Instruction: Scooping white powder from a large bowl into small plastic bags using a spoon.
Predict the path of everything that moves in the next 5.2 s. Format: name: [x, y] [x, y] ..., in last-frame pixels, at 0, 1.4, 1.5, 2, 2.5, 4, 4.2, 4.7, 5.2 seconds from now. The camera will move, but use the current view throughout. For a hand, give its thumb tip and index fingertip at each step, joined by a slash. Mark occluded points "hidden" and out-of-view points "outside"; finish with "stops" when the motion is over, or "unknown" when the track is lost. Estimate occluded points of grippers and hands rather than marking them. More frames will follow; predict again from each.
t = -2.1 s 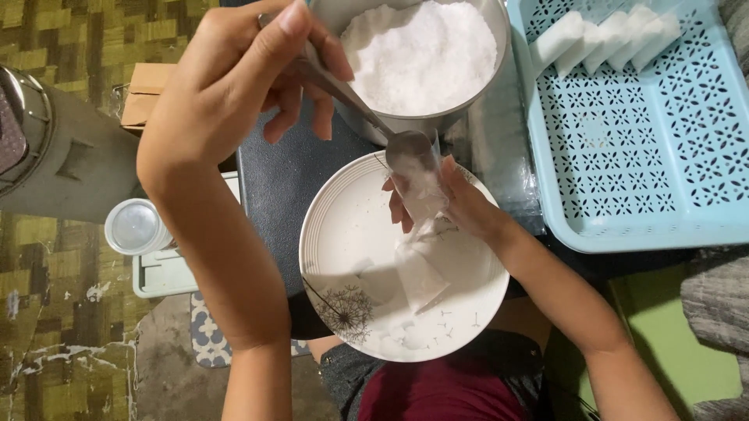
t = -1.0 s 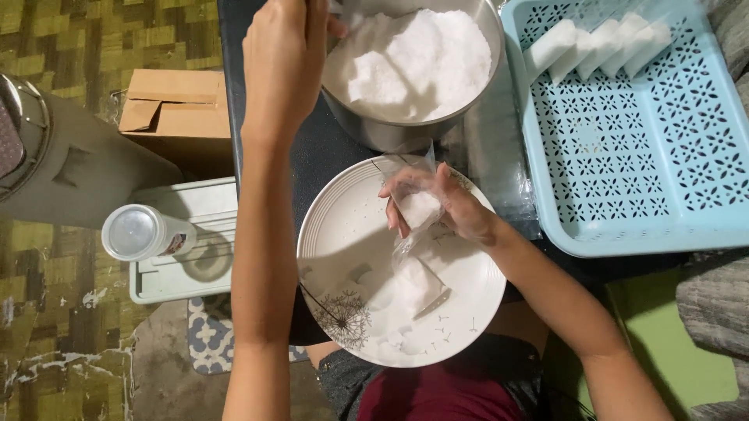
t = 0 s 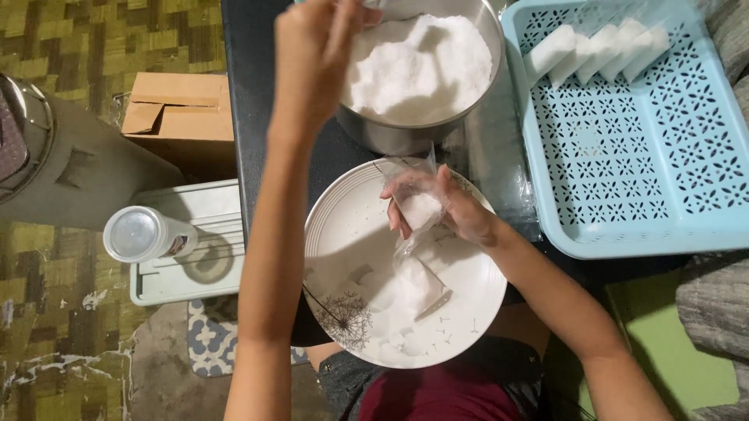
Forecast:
metal spoon: [372, 12] [365, 65] [374, 64] [353, 48] [331, 76] [305, 6] [327, 44] [327, 40] [321, 33]
left hand: outside/[375, 23] outside/[337, 29] outside/[348, 34] outside/[284, 12] outside/[253, 22] outside outside/[316, 30] outside/[285, 11] outside

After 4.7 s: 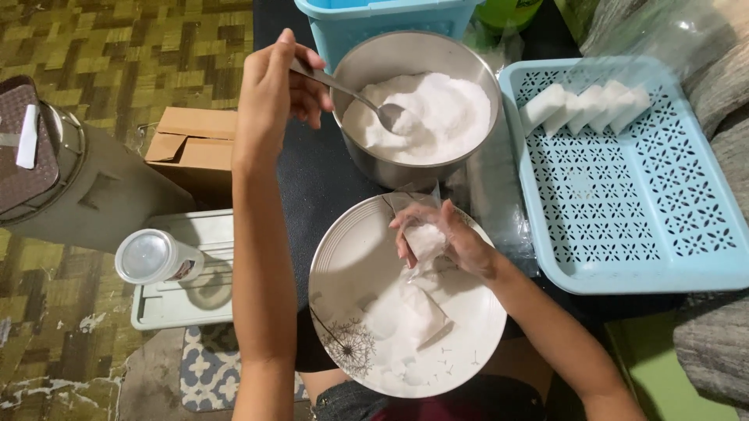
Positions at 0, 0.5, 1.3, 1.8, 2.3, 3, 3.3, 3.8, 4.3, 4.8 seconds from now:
metal spoon: [353, 95] [349, 89] [350, 116] [367, 144] [375, 173] [382, 202] [379, 204] [377, 205] [373, 214] [376, 225]
left hand: [287, 33]/[321, 72] [262, 29]/[297, 60] [273, 33]/[307, 78] [320, 56]/[345, 106] [368, 133]/[372, 169] [364, 159]/[372, 201] [361, 157]/[368, 200] [362, 165]/[370, 201] [368, 176]/[377, 211] [370, 181]/[384, 221]
right hand: [448, 204]/[392, 231] [449, 203]/[394, 231] [449, 203]/[394, 229] [447, 202]/[392, 223] [444, 203]/[394, 232] [420, 223]/[397, 253] [422, 224]/[395, 255] [431, 221]/[397, 246] [420, 230]/[394, 251] [417, 240]/[392, 250]

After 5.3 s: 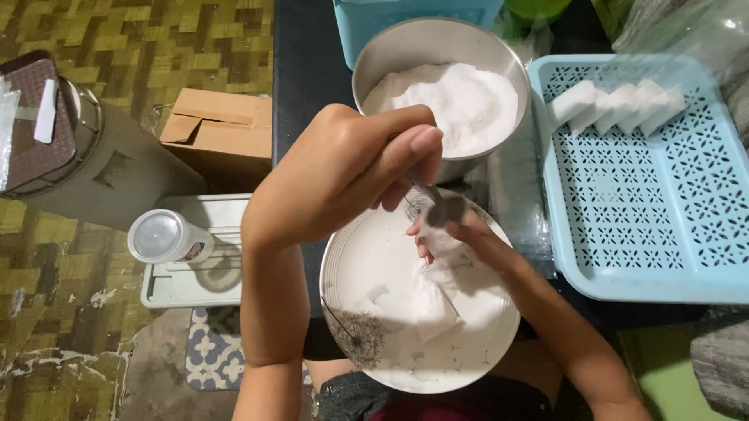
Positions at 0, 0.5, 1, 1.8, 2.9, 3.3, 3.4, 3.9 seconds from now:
metal spoon: [428, 193] [433, 184] [430, 173] [420, 139] [424, 100] [425, 96] [422, 90] [407, 60]
left hand: [429, 133]/[420, 182] [426, 113]/[415, 168] [420, 103]/[411, 161] [355, 55]/[384, 107] [407, 57]/[415, 97] [396, 44]/[409, 86] [388, 39]/[404, 76] outside/[360, 40]
right hand: [446, 228]/[412, 234] [451, 223]/[414, 227] [452, 214]/[417, 237] [457, 213]/[417, 234] [452, 216]/[411, 228] [458, 218]/[413, 231] stops

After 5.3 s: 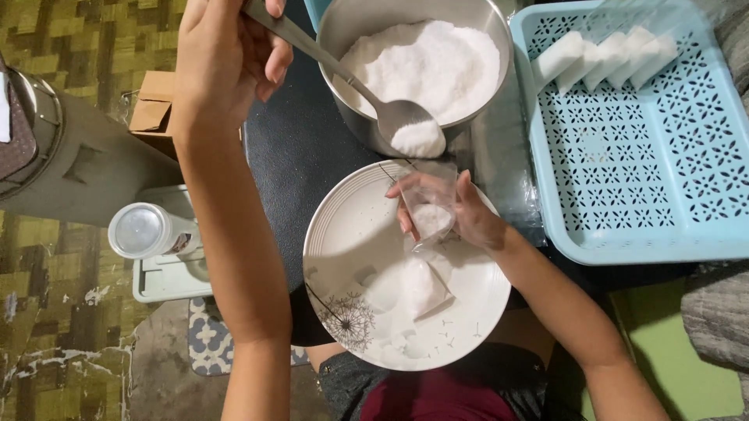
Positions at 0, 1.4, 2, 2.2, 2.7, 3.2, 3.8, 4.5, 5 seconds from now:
metal spoon: [349, 78] [392, 133] [399, 153] [402, 158] [405, 162] [402, 181] [395, 186] stops
clear plastic bag with white powder: [429, 223] [430, 220] [427, 227] [426, 227] [423, 227] [423, 238] [427, 238] [423, 238] [423, 225]
left hand: outside/[278, 15] [373, 27]/[378, 101] [397, 62]/[391, 131] [411, 72]/[399, 140] [419, 80]/[405, 148] [410, 105]/[407, 167] [401, 104]/[392, 177] [392, 86]/[386, 163] [399, 108]/[391, 173]
right hand: [466, 175]/[392, 202] [432, 185]/[397, 215] [412, 247]/[414, 226] [404, 237]/[417, 229] [404, 233]/[408, 227] [413, 227]/[400, 227] [415, 220]/[399, 229] [414, 232]/[397, 226] [403, 242]/[398, 218]

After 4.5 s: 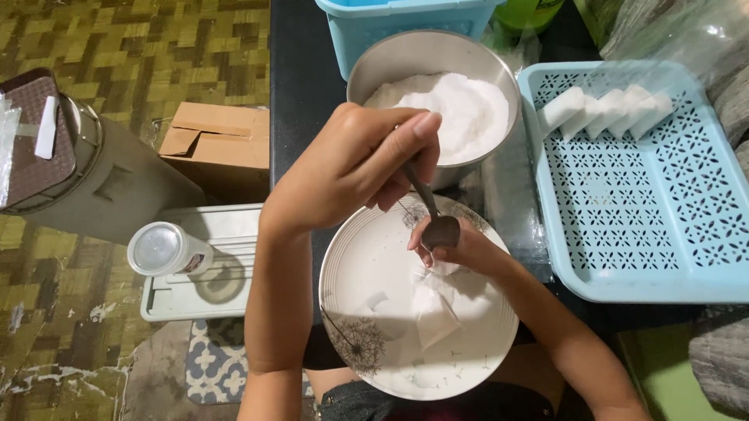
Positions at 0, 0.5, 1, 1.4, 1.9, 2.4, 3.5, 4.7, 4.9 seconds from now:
metal spoon: [426, 196] [423, 201] [436, 209] [439, 208] [388, 101] [419, 113] [397, 100] [426, 167] [429, 170]
clear plastic bag with white powder: [439, 261] [438, 249] [441, 250] [441, 252] [442, 247] stops
left hand: [434, 124]/[420, 185] [436, 141]/[421, 195] [447, 162]/[434, 204] [454, 160]/[437, 203] [293, 25]/[338, 74] [401, 64]/[405, 101] [326, 33]/[342, 66] [415, 90]/[409, 140] [423, 102]/[412, 151]
right hand: [431, 254]/[413, 250] [420, 264]/[415, 242] [426, 260]/[414, 229] [426, 265]/[416, 239] [426, 265]/[414, 236] [429, 270]/[416, 231] [432, 261]/[416, 228] [439, 239]/[416, 229] [437, 227]/[414, 233]

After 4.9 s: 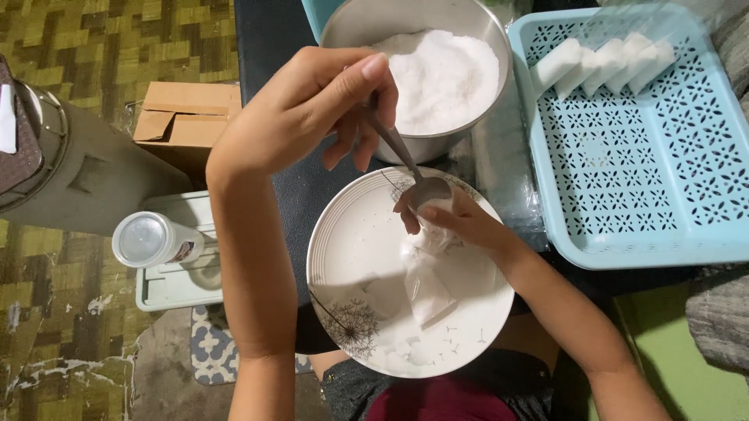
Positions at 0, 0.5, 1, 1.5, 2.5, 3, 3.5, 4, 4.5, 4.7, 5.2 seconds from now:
metal spoon: [400, 149] [407, 161] [411, 169] [418, 169] [414, 186] [361, 93] [361, 62] [364, 64] [356, 57] [346, 86] [364, 116]
left hand: [385, 65]/[380, 126] [406, 96]/[395, 147] [419, 122]/[405, 163] [432, 147]/[420, 146] [443, 160]/[426, 167] [307, 19]/[346, 57] [360, 50]/[333, 87] [327, 8]/[347, 47] outside/[292, 25] [259, 0]/[293, 40] [322, 13]/[338, 64]
right hand: [420, 209]/[396, 215] [422, 202]/[399, 216] [422, 200]/[398, 214] [424, 198]/[401, 216] [418, 208]/[399, 219] [415, 235]/[396, 217] [414, 245]/[396, 221] [414, 247]/[395, 221] [417, 247]/[396, 215] [421, 247]/[395, 214] [427, 237]/[405, 197]

